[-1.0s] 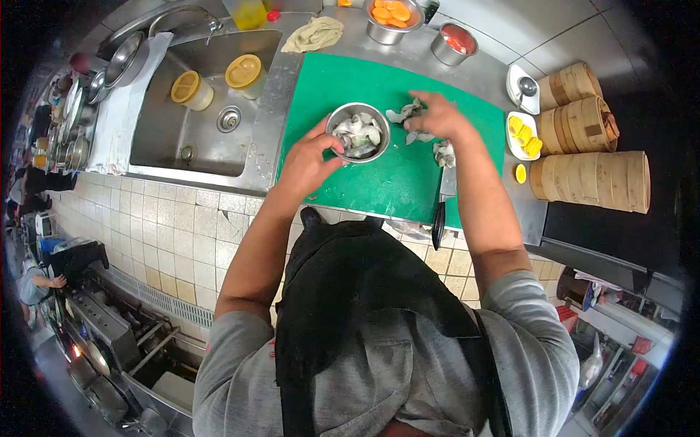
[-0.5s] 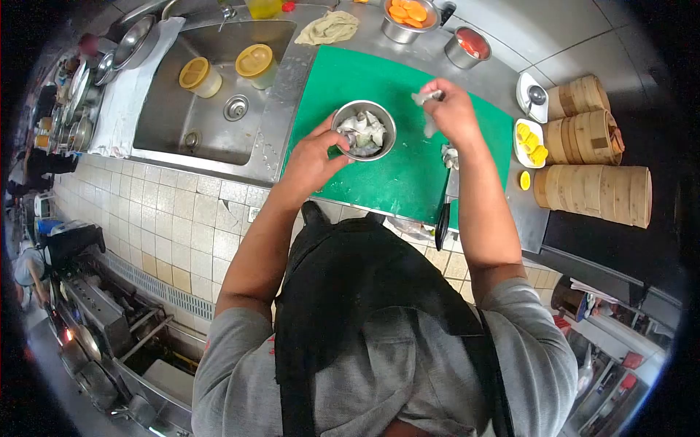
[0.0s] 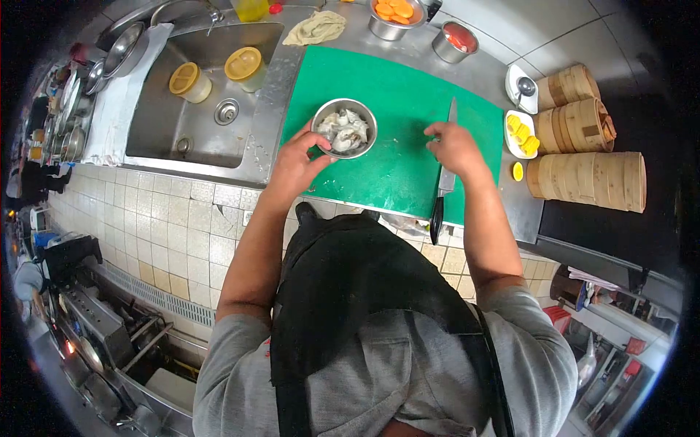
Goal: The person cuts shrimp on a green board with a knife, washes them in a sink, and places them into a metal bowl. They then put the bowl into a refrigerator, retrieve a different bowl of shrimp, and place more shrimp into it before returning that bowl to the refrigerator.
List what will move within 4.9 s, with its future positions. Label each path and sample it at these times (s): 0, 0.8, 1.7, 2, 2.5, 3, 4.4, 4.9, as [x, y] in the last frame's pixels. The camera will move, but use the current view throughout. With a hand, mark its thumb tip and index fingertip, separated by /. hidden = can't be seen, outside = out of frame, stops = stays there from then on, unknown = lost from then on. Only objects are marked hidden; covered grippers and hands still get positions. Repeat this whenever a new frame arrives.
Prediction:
small metal bowl of shrimp: [345, 128] [344, 131] [345, 135] [349, 142] [476, 224] [532, 251] [532, 290] [532, 290]
dark refrigerator door: [599, 262] [599, 262] [599, 262] [599, 262] [595, 304] [616, 297] [588, 317] [576, 317]
left hand: [332, 160]/[325, 148] [330, 162]/[327, 152] [336, 167]/[329, 158] [339, 174]/[334, 166] [462, 248]/[464, 241] [522, 262]/[527, 258] [508, 288]/[518, 282] [424, 284]/[418, 270]
right hand: [431, 142]/[426, 128] [457, 149]/[458, 136] [492, 170]/[492, 158] [600, 270]/[602, 264] [630, 276]/[633, 277] [632, 297]/[628, 292] [595, 376]/[590, 371] [596, 381]/[600, 368]

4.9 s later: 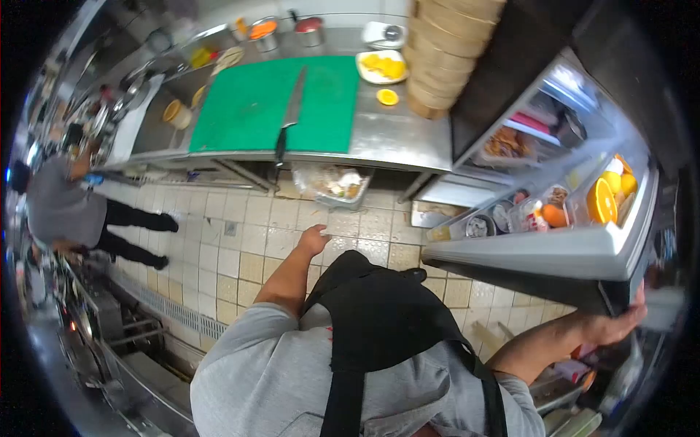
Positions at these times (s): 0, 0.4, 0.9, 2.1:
dark refrigerator door: [558, 235] [530, 157] stops
left hand: [331, 237]/[326, 226] [260, 273]/[256, 272] [243, 300]/[242, 300] [171, 248]/[175, 249]
right hand: [639, 308]/[635, 281] [388, 152]/[387, 152] [271, 137]/[286, 120] [266, 135]/[280, 124]

